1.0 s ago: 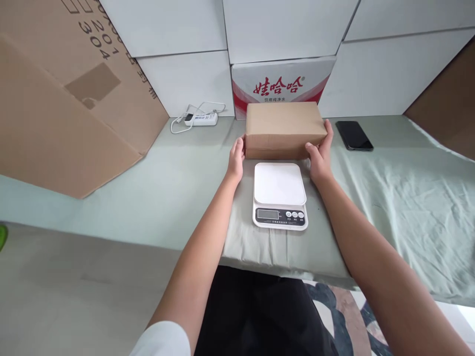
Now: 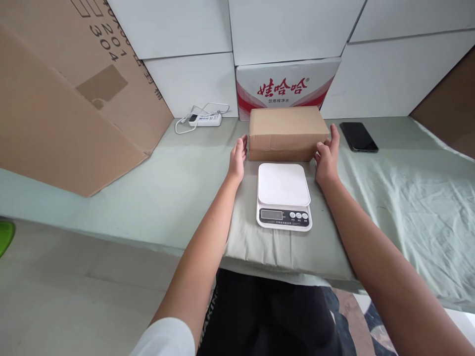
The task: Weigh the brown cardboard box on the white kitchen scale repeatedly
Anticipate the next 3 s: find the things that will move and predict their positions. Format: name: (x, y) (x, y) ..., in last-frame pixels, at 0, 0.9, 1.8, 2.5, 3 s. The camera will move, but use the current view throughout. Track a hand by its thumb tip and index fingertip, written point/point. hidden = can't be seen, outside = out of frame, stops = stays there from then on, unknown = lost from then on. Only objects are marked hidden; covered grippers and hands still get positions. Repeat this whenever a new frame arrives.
left hand: (236, 135)/(247, 133) (244, 136)/(252, 135) (245, 136)/(254, 135) (247, 138)/(254, 136) (249, 138)/(255, 137)
right hand: (315, 144)/(328, 125) (311, 149)/(319, 127) (309, 148)/(315, 129) (310, 147)/(314, 130) (309, 149)/(322, 126)

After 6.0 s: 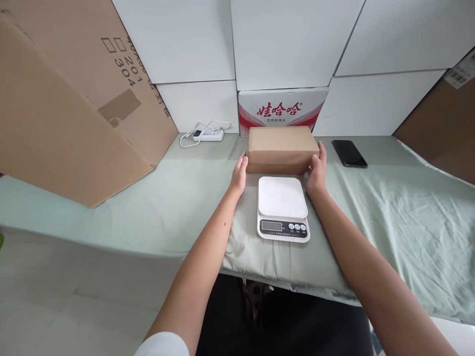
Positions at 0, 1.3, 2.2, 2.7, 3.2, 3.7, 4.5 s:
small brown cardboard box: (282, 150) (287, 145) (298, 180) (297, 180) (291, 149) (286, 153) (284, 154)
left hand: (246, 154)/(249, 151) (251, 156)/(254, 148) (243, 203)/(248, 183) (239, 200)/(247, 183) (242, 153)/(249, 149) (244, 157)/(252, 157) (244, 159)/(250, 156)

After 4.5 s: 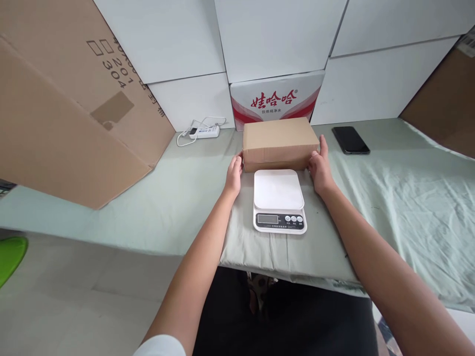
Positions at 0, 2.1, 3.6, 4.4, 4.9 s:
small brown cardboard box: (280, 145) (286, 126) hidden (292, 145) (292, 175)
left hand: (239, 153)/(246, 150) (240, 154)/(249, 146) (238, 160)/(239, 151) (243, 178)/(245, 158) (244, 203)/(246, 182)
right hand: (309, 152)/(318, 134) (322, 146)/(334, 116) unknown

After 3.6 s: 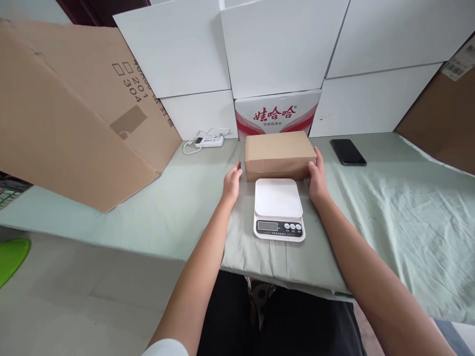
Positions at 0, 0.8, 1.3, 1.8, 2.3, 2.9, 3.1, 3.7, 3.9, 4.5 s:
small brown cardboard box: hidden (291, 157) (291, 184) stops
left hand: (241, 169)/(242, 161) (245, 186)/(247, 167) (246, 209)/(248, 190) (246, 208)/(244, 187) (246, 207)/(245, 187) (247, 209)/(247, 187) (247, 209)/(246, 187) (245, 208)/(246, 188) (245, 208)/(246, 187) (243, 207)/(240, 184)

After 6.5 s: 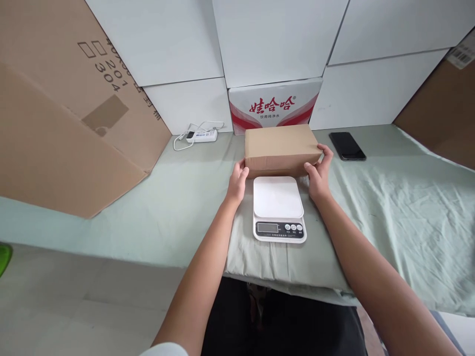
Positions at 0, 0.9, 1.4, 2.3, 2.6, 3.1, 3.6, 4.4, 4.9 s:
right hand: (302, 166)/(315, 147) (303, 163)/(317, 140) (303, 160)/(318, 142) (301, 164)/(315, 138) (301, 163)/(314, 138) (301, 162)/(311, 138) (300, 160)/(311, 136) (301, 162)/(314, 137) (301, 163)/(311, 141)

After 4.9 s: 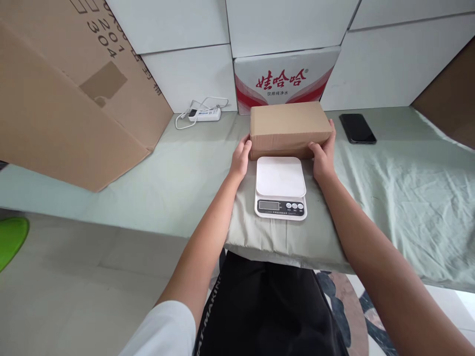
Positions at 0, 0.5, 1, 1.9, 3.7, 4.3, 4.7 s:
small brown cardboard box: (289, 131) (292, 119) (298, 155) (295, 159) (291, 116) (286, 130) (284, 131)
left hand: (250, 135)/(253, 132) (248, 134)/(251, 125) (241, 179)/(248, 158) (240, 177)/(246, 157) (246, 132)/(252, 119) (247, 136)/(253, 131) (247, 134)/(252, 129)
right hand: (307, 144)/(319, 120) (306, 148)/(332, 113) (317, 187)/(356, 143) (317, 185)/(346, 148) (329, 131)/(337, 89) (313, 139)/(324, 115) (312, 139)/(321, 116)

